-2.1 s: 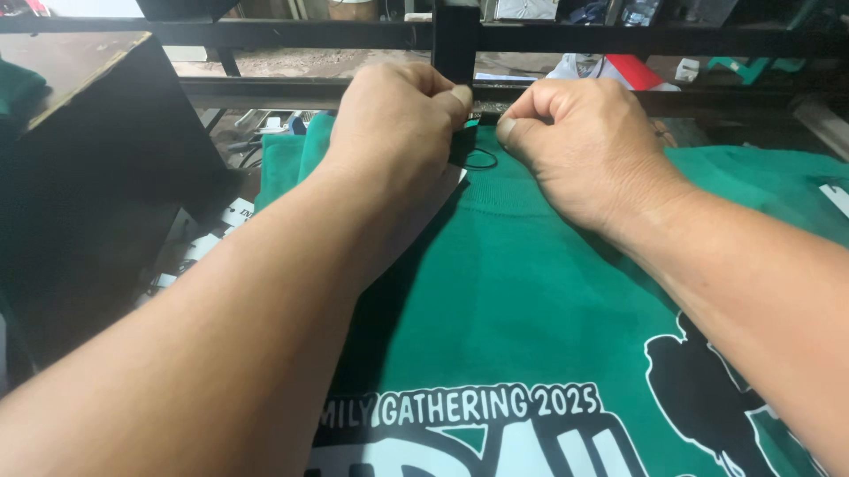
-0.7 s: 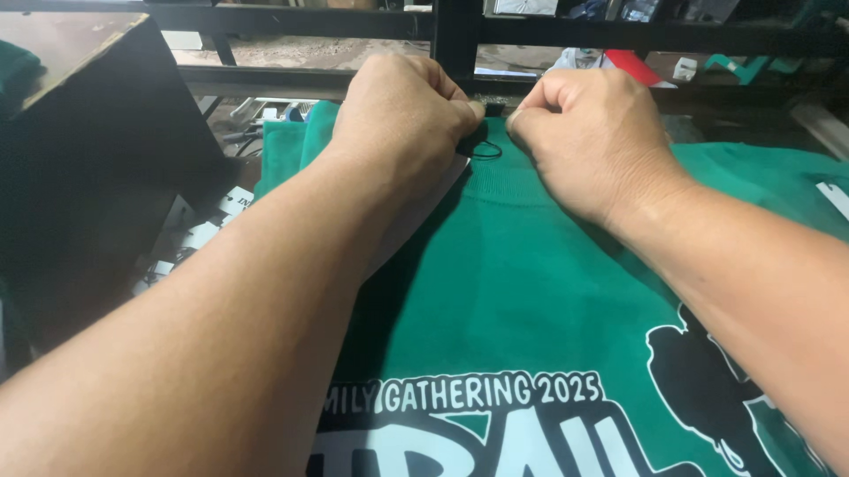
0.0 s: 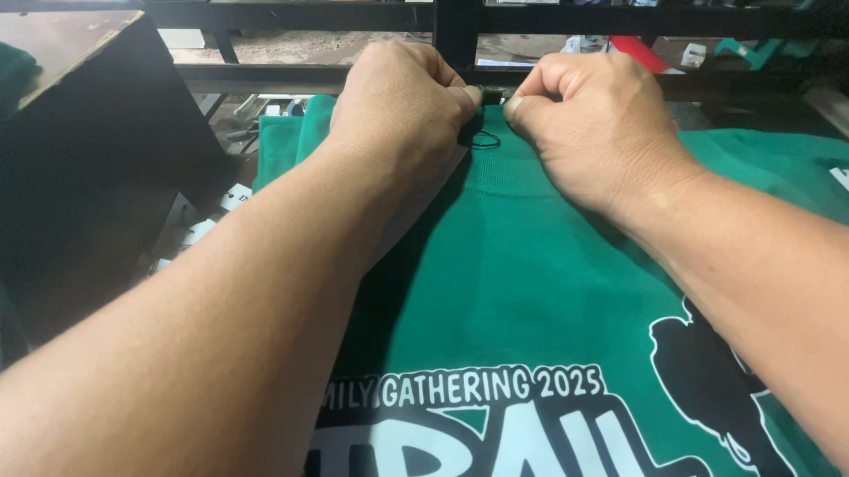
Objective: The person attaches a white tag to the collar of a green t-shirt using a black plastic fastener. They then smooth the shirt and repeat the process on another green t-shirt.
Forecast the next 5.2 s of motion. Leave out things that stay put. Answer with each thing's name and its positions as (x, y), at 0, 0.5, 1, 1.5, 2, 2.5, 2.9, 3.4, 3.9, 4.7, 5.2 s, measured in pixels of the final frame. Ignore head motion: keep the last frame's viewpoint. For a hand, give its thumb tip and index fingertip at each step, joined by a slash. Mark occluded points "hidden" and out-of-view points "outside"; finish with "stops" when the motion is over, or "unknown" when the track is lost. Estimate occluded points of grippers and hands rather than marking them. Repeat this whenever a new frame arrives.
white hang tag with black string: (422, 205) (414, 209) (410, 212) (405, 214) (397, 216) (402, 213) (407, 210) (405, 215) (404, 212) (432, 200) (426, 202)
left hand: (472, 97)/(464, 111) (462, 98)/(466, 108) (461, 99)/(469, 107) (457, 102)/(469, 104) (466, 93)/(463, 105) (465, 99)/(472, 98) (464, 107)/(470, 101) (489, 94)/(490, 81) (477, 88)/(485, 92) (473, 99)/(479, 104) (484, 112)/(478, 106)

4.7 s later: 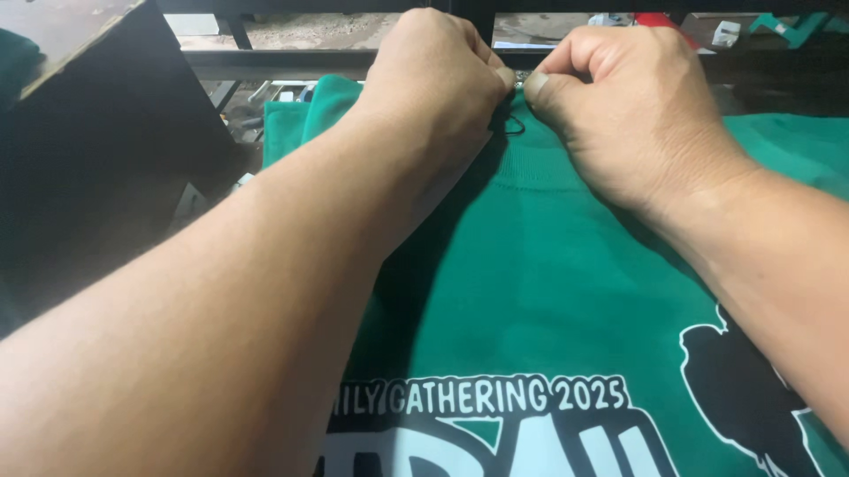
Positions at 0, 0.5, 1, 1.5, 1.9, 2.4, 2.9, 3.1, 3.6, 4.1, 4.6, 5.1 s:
white hang tag with black string: (444, 192) (438, 194) (440, 189) (440, 188) (427, 188) (410, 198) (414, 198) (419, 195) (421, 200) (413, 205) (419, 200) (419, 202)
left hand: (490, 85)/(496, 89) (501, 98)/(495, 92) (498, 105)/(497, 99) (492, 98)/(494, 94) (488, 14)/(482, 73) (487, 96)/(483, 92) (488, 84)/(481, 90) (492, 85)/(490, 89) (504, 85)/(491, 83) (480, 99)/(490, 97) (503, 86)/(496, 87) (495, 92)/(489, 93)
right hand: (540, 86)/(535, 104) (541, 85)/(537, 101) (537, 88)/(534, 105) (538, 87)/(532, 105) (536, 88)/(533, 105) (538, 80)/(537, 99) (538, 78)/(536, 97) (539, 80)/(535, 99) (534, 85)/(533, 109) (535, 82)/(536, 105) (537, 83)/(533, 108) (505, 85)/(530, 83)

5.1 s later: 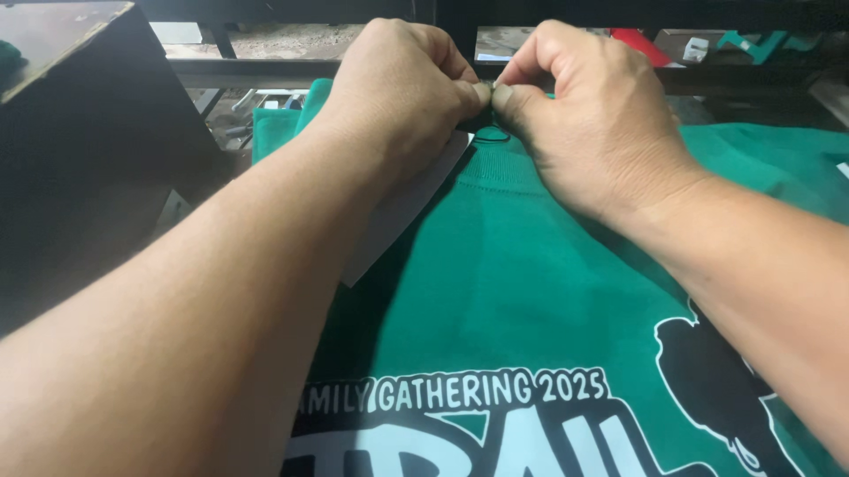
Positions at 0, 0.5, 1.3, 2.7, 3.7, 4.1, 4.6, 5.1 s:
green printed t-shirt: (501, 311) (505, 310) (505, 307) (548, 354) (548, 354) (545, 351) (538, 337) (537, 284)
white hang tag with black string: (405, 207) (408, 211) (417, 211) (429, 90) (423, 134) stops
left hand: (476, 101)/(471, 102) (483, 97)/(482, 98) (485, 87)/(476, 102) (410, 123)/(379, 83) (436, 293)/(330, 216) (439, 417)/(299, 342) outside/(237, 440) outside
right hand: (486, 94)/(510, 93) (494, 91)/(513, 101) (497, 97)/(518, 105) (765, 148)/(751, 152) (761, 260)/(726, 218) (733, 317)/(739, 268) (777, 434)/(789, 338) (709, 352)/(667, 287)

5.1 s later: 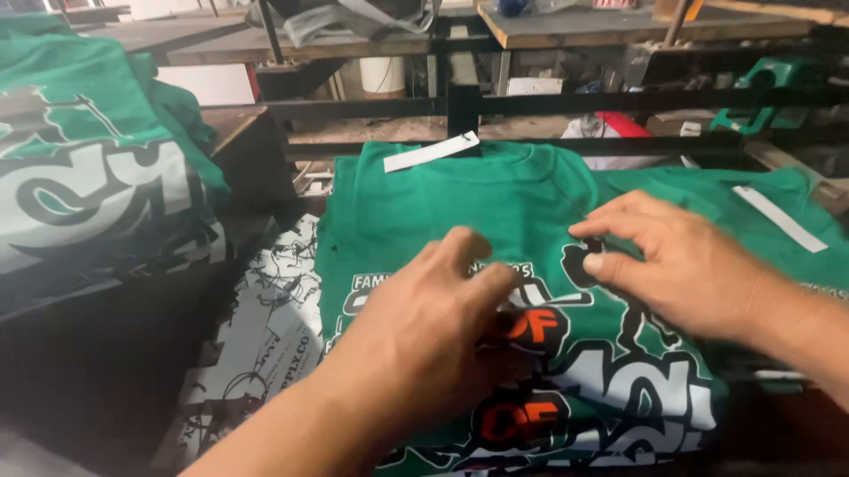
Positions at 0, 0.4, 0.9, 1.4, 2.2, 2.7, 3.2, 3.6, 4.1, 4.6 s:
green printed t-shirt: (511, 258) (524, 224) (509, 219) (492, 230) (510, 287) (507, 287) (518, 298) (515, 298) (588, 255) (814, 237)
left hand: (521, 359)/(508, 291) (519, 247)/(502, 215) (406, 221)/(401, 220) (380, 204)/(371, 333) (348, 232)/(388, 270) (405, 176)/(393, 199) (398, 224)/(370, 196) (413, 221)/(400, 208) (440, 195)/(464, 174) (637, 132)/(650, 152)
right hand: (589, 258)/(575, 236) (608, 283)/(558, 211) (599, 184)/(558, 170) (636, 203)/(653, 264) (658, 246)/(622, 257) (561, 183)/(585, 177) (575, 205)/(569, 167) (559, 203)/(560, 152) (655, 177)/(627, 112) outside

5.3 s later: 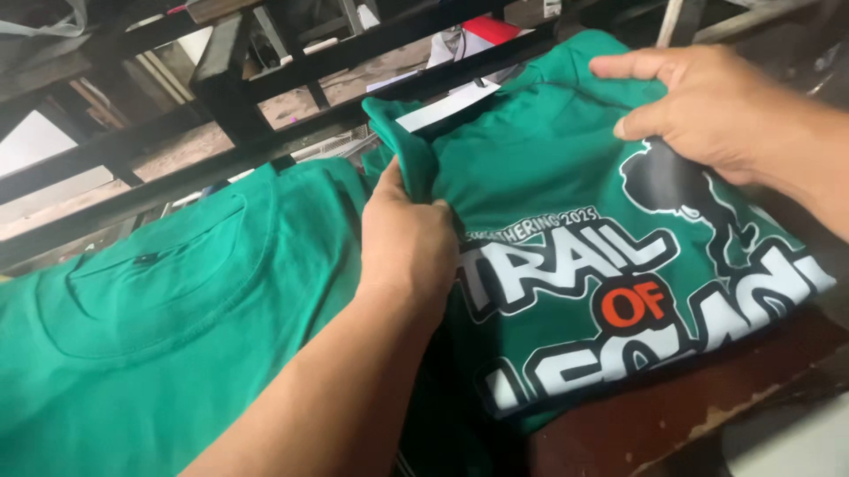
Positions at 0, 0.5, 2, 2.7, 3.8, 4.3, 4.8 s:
green printed t-shirt: (597, 238) (573, 250) (382, 240) stops
left hand: (436, 216)/(439, 161) (435, 239)/(371, 170) (559, 268)/(476, 205) (442, 213)/(378, 140) (114, 347)/(76, 305) (86, 373)/(51, 334) outside
right hand: (623, 135)/(596, 69) (608, 165)/(592, 109) (550, 147)/(550, 99) (484, 163)/(483, 109) (154, 377)/(137, 279) (152, 375)/(136, 287) (137, 377)/(131, 291)

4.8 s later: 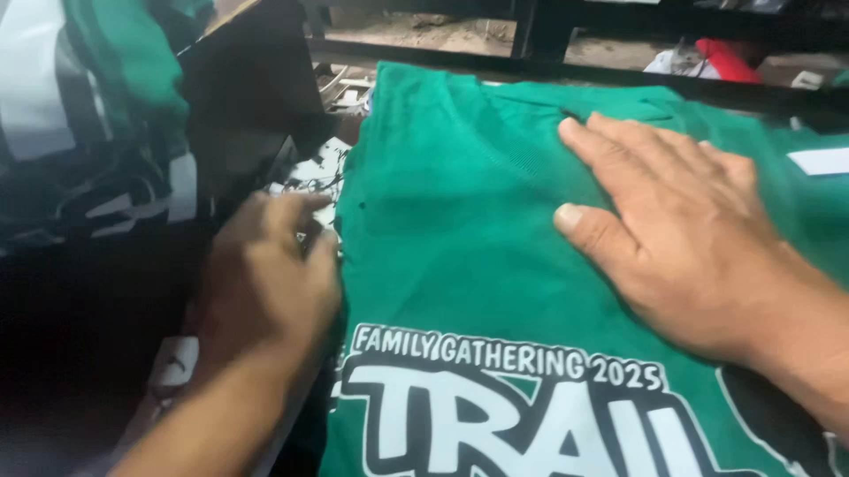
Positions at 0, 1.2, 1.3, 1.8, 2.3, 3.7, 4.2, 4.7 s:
white hang tag with black string: hidden (283, 213) (281, 206) (309, 182) hidden (567, 139) (556, 137) (441, 168)
left hand: (327, 234)/(326, 204) (282, 221)/(275, 210) (285, 208)/(289, 196) (316, 180)/(318, 177) (466, 14)/(489, 42) (547, 174)/(585, 37) (615, 104)/outside (651, 99)/(641, 95)
right hand: (567, 210)/(565, 129) (566, 207)/(566, 126) (565, 206)/(566, 125) (566, 206)/(566, 126) (572, 207)/(574, 127) (654, 48)/(633, 40) (613, 97)/(620, 95) (626, 73)/(656, 65)

